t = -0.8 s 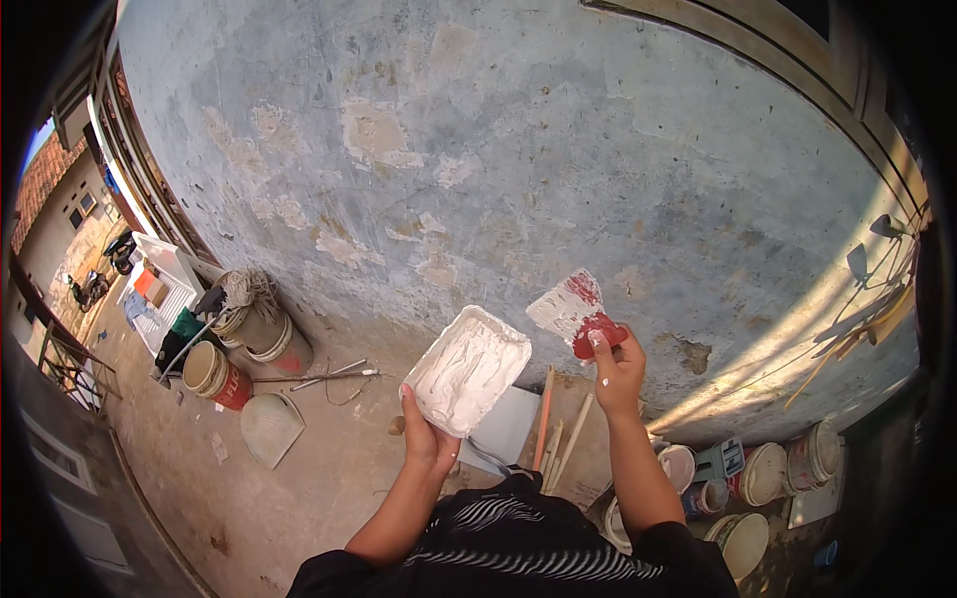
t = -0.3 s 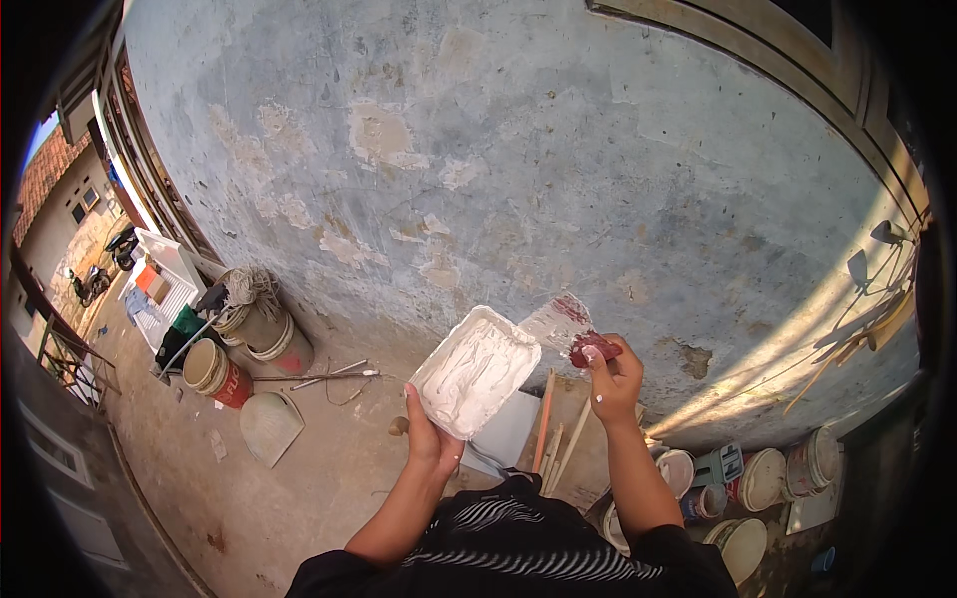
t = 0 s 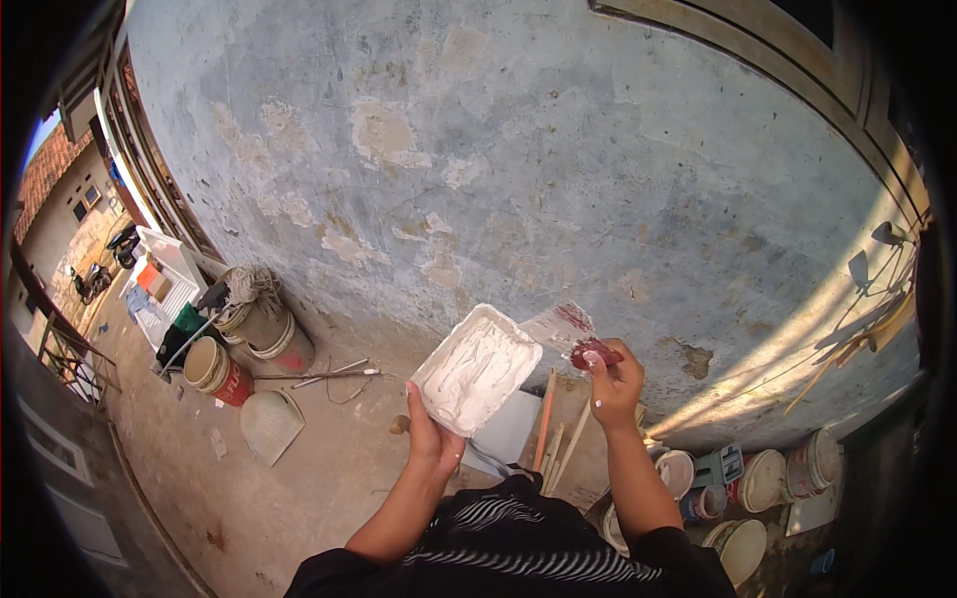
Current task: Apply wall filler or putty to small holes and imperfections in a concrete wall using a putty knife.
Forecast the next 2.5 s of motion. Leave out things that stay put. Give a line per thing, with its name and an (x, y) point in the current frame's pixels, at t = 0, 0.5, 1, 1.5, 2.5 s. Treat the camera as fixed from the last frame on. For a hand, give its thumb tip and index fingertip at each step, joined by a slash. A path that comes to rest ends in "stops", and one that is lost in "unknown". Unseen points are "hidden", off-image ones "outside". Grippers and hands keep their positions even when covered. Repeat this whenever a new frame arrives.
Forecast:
rectangular plastic tray of white putty: (477, 369) (485, 378) (447, 367) (502, 401) (251, 439)
red putty knife: (571, 335) (551, 360) (521, 411) (580, 396) (305, 431)
left hand: (408, 380)/(451, 363) (421, 384)/(461, 370) (398, 377)/(429, 361) (447, 393)/(476, 387) (216, 457)/(236, 439)
right hand: (590, 354)/(589, 350) (576, 376)/(571, 365) (559, 422)/(545, 411) (590, 419)/(590, 413) (322, 440)/(313, 429)

